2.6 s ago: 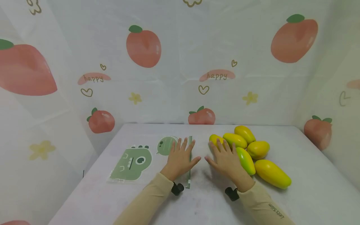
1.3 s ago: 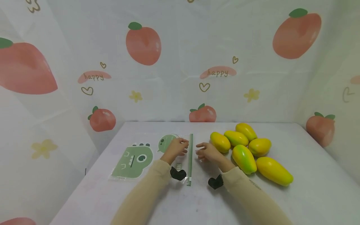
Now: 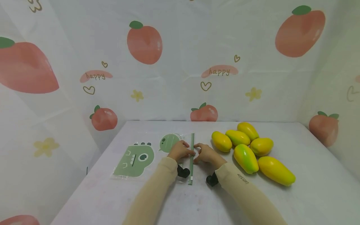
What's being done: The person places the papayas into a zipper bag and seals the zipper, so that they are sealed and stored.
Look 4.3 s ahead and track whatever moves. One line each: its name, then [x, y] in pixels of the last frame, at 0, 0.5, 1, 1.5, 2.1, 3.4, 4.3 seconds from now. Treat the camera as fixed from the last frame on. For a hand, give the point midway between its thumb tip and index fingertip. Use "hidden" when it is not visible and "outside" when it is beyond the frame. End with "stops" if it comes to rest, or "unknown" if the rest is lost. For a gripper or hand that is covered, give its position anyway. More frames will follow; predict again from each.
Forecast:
clear zipper bag with green dinosaur print: [156, 157] [156, 156] [156, 157] [156, 156] [155, 156] [165, 155] [164, 159]
left hand: [190, 152] [190, 152] [190, 152] [190, 151] [187, 148] [178, 141] [190, 141]
right hand: [192, 155] [192, 155] [192, 156] [192, 155] [190, 152] [199, 147] [197, 147]

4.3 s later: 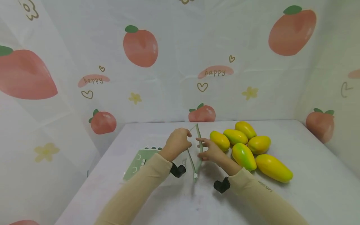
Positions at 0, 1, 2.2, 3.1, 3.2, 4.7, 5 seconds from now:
yellow papaya with green patch: [244, 157] [244, 157] [244, 157] [244, 157] [244, 157] [235, 161] [235, 160]
right hand: [195, 148] [201, 148] [233, 125] [237, 146] [237, 146] [232, 159] [232, 157]

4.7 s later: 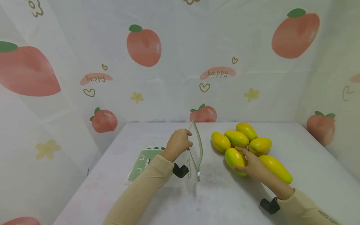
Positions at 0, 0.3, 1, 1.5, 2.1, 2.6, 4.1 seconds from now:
yellow papaya with green patch: [237, 162] [236, 160] [233, 145] [221, 140] [207, 148] [205, 151] [200, 154]
right hand: [234, 159] [234, 158] [231, 142] [220, 138] [206, 148] [204, 151] [203, 153]

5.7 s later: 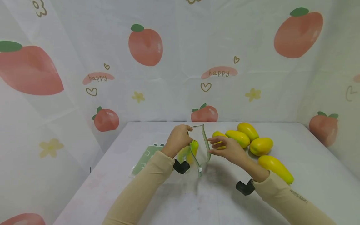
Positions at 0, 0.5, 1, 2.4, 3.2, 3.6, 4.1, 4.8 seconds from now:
right hand: [208, 147] [223, 134] [226, 131] [217, 138] [219, 141] [222, 139] [224, 137] [217, 139]

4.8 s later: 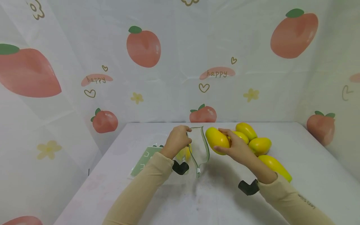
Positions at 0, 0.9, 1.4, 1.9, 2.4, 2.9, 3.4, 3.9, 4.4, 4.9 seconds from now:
yellow papaya: [218, 141] [203, 151] [199, 155] [197, 155] [194, 158] stops
right hand: [215, 139] [201, 152] [198, 154] [196, 152] [196, 152] [198, 152] [211, 145] [234, 134] [253, 137] [264, 148]

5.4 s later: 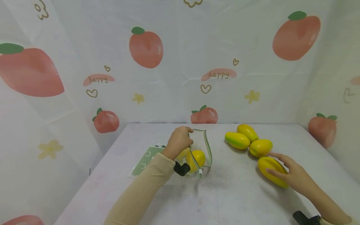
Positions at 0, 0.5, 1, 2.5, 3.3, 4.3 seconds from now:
long yellow papaya: [274, 172] [274, 172] [273, 173] [251, 171] [232, 170] [216, 159]
right hand: [268, 162] [269, 167] [269, 169] [246, 170] [227, 168] [214, 159]

